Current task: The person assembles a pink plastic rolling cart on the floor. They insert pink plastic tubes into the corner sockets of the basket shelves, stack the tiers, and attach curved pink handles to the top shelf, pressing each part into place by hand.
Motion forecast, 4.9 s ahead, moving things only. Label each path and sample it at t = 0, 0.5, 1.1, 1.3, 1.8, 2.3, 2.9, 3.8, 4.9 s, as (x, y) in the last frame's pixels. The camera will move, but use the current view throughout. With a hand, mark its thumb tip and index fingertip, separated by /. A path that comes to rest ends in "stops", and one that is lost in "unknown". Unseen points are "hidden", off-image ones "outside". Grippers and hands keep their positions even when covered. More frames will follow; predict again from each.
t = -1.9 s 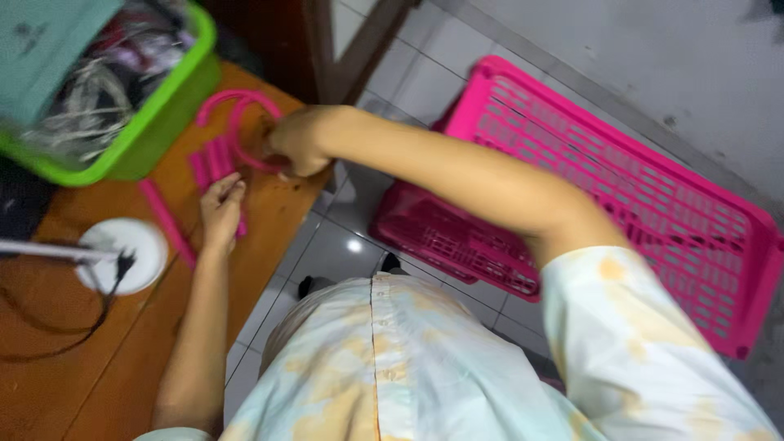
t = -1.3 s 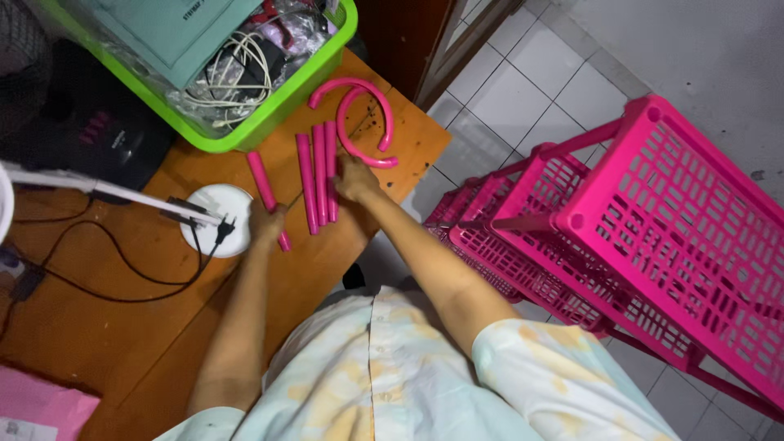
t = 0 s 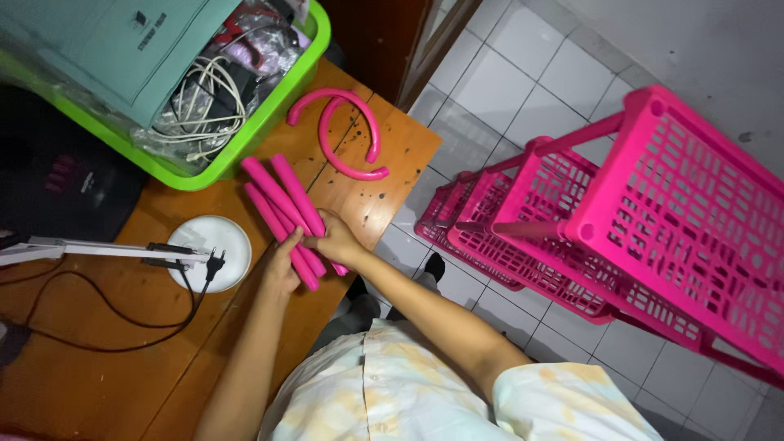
straight pink plastic tube: (306, 211) (463, 157) outside outside outside outside outside outside (767, 42)
straight pink plastic tube: (294, 218) (401, 159) (578, 118) (625, 107) (637, 104) (658, 110) (657, 113) (636, 85) (755, 180)
straight pink plastic tube: (282, 208) (394, 175) (587, 121) (655, 96) (664, 93) (697, 95) (702, 95) (688, 81) (624, 167)
straight pink plastic tube: (281, 235) (373, 184) (563, 135) (626, 119) (647, 96) (670, 104) (674, 106) (646, 99) (593, 178)
left hand: (298, 229)/(303, 218) (385, 172)/(397, 158) (542, 132)/(545, 116) (597, 111)/(601, 98) (618, 111)/(606, 98) (628, 126)/(620, 107) (631, 127)/(622, 105) (607, 108)/(593, 87) (576, 188)/(564, 161)
right hand: (304, 242)/(303, 217) (426, 178)/(417, 171) (757, 157)/(754, 142) outside (716, 74)/(732, 58) (704, 84)/(720, 65) (690, 95)/(730, 54) (699, 93)/(698, 106) (629, 191)/(647, 169)

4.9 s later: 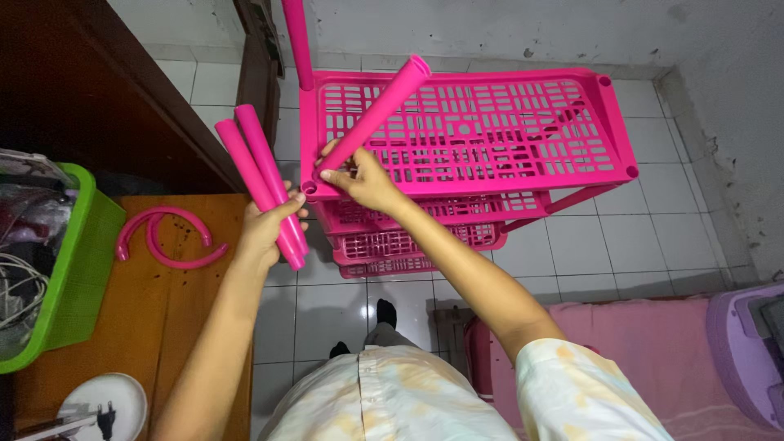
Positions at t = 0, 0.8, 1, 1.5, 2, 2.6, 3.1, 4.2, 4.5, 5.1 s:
straight pink plastic tube: (371, 118) (309, 144) (303, 144) (303, 142) (291, 155) (291, 155) (291, 155) hidden hidden hidden
straight pink plastic tube: (270, 174) (274, 176) (273, 178) (255, 199) (363, 246) (576, 164) (708, 87) (653, 22) (654, 23) (633, 18)
straight pink plastic tube: (260, 195) (266, 194) (266, 198) (252, 217) (340, 260) (466, 182) (524, 91) (509, 89) stops
left hand: (301, 199)/(290, 184) (304, 197)/(295, 182) (304, 199)/(294, 185) (293, 214)/(280, 203) (358, 274)/(360, 266) (490, 208)/(491, 203) (550, 105)/(536, 106) (517, 129)/(485, 110) stops
right hand: (323, 177)/(322, 155) (308, 195)/(309, 174) (309, 199)/(311, 178) (303, 200)/(314, 167) (391, 241)/(372, 232) (515, 202)/(509, 178) (613, 103)/(607, 98) (581, 79)/(596, 60) (585, 81)/(597, 63) (578, 83)/(595, 67)

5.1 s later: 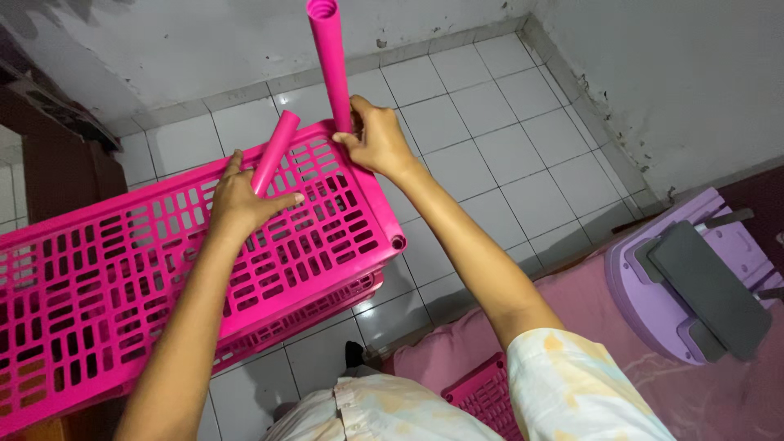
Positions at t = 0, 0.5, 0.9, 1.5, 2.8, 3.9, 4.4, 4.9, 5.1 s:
straight pink plastic tube: (332, 70) (341, 78) (338, 78) (338, 94) stops
straight pink plastic tube: (273, 157) (275, 157) (276, 158) (260, 176) (465, 169) (469, 179) (461, 187) (411, 202) (406, 199)
left hand: (301, 203)/(263, 191) (303, 203)/(263, 194) (304, 204)/(266, 192) (247, 165)/(275, 163) (360, 267)/(354, 187) (361, 267)/(353, 186) (361, 265)/(355, 187) (352, 267)/(356, 189) (353, 268)/(355, 188)
right hand: (335, 139)/(347, 116) (344, 143)/(346, 121) (348, 148)/(338, 123) (351, 169)/(353, 167) (389, 213)/(392, 192) (396, 228)/(398, 208) (392, 233)/(394, 210) (387, 243)/(396, 222) (383, 239)/(396, 221)

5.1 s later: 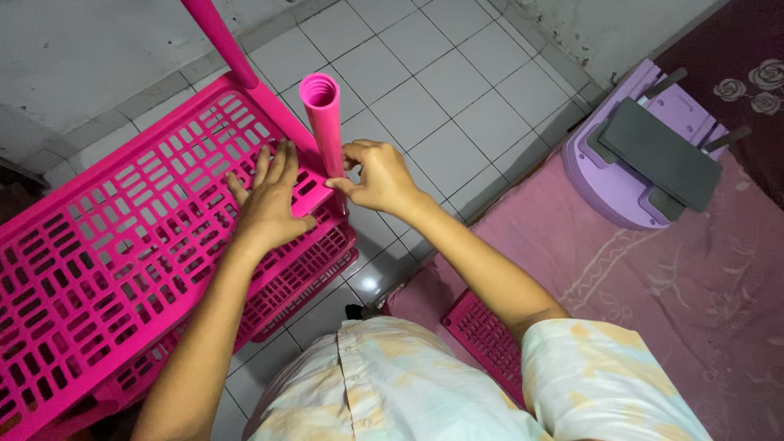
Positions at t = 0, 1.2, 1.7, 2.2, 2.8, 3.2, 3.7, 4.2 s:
straight pink plastic tube: (218, 37) (218, 37) (206, 8) (207, 18) (225, 24) (253, 66) stops
straight pink plastic tube: (326, 130) (338, 145) stops
pink tiered plastic cart: (126, 254) (126, 254) (126, 254) (133, 257) (147, 257) (157, 235) (178, 197) (193, 189)
left hand: (313, 226)/(288, 143) (299, 160)/(256, 129) (280, 168)/(225, 122) (281, 172)/(225, 127) (262, 188)/(222, 150) (236, 270)/(201, 237) (186, 340)/(140, 313) (199, 369)/(143, 340)
right hand: (329, 187)/(337, 164) (308, 80)/(299, 72) (270, 88)/(247, 69) (263, 102)/(245, 77) (282, 101)/(277, 77) (385, 148)/(374, 135) (246, 280)/(223, 253) (245, 286)/(227, 266)

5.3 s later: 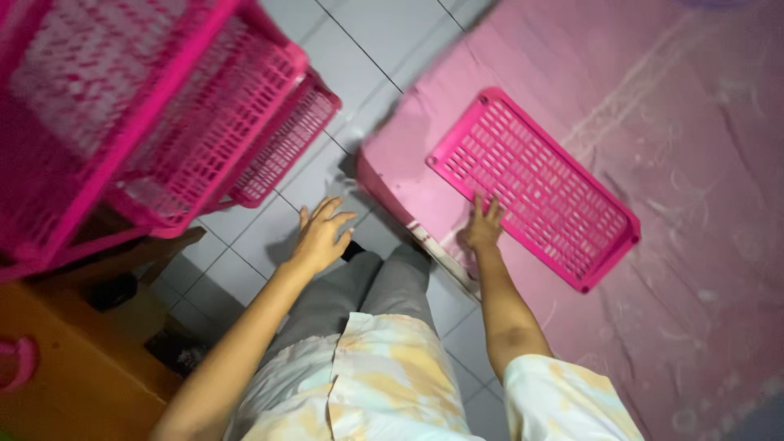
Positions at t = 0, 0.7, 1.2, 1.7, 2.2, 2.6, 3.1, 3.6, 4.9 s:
pink slotted basket shelf: (534, 189) (520, 179) (536, 203) (528, 158) outside outside hidden hidden hidden
left hand: (349, 235)/(352, 217) (404, 211)/(408, 197) (396, 164)/(376, 150) (381, 162)/(420, 161) (122, 238)/(144, 121) outside outside outside outside
right hand: (457, 229)/(479, 187) (477, 222)/(484, 177) (509, 228)/(510, 207) (525, 214)/(521, 191) outside outside unknown

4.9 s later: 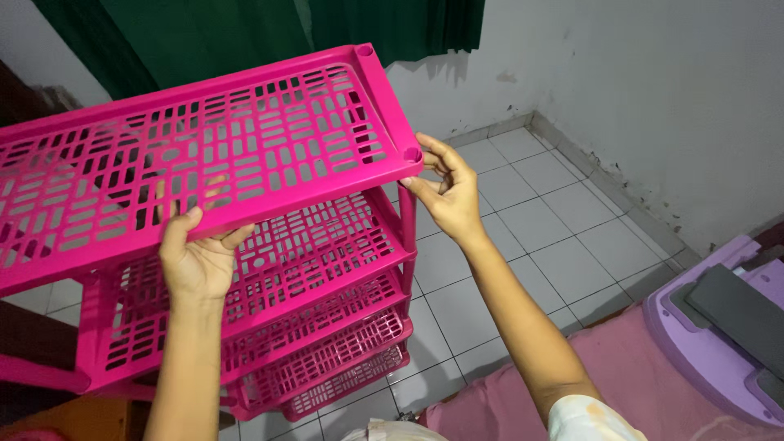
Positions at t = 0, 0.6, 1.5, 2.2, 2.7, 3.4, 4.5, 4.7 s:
pink slotted basket shelf: (169, 156) (173, 159) (179, 179) (179, 173) (199, 166) (209, 145) (191, 164) (201, 157)
left hand: (193, 212)/(191, 174) (194, 218)/(210, 186) (218, 229)/(251, 205) (202, 240)/(220, 207) (212, 221)/(284, 243) (275, 221)/(291, 236) (358, 66)/(337, 89) (363, 62)/(336, 91)
right hand: (405, 178)/(419, 133) (412, 188)/(417, 134) (420, 196)/(425, 156) (410, 204)/(414, 167) (418, 196)/(422, 158) (428, 170)/(417, 137) (359, 120)/(350, 93) (360, 115)/(352, 88)

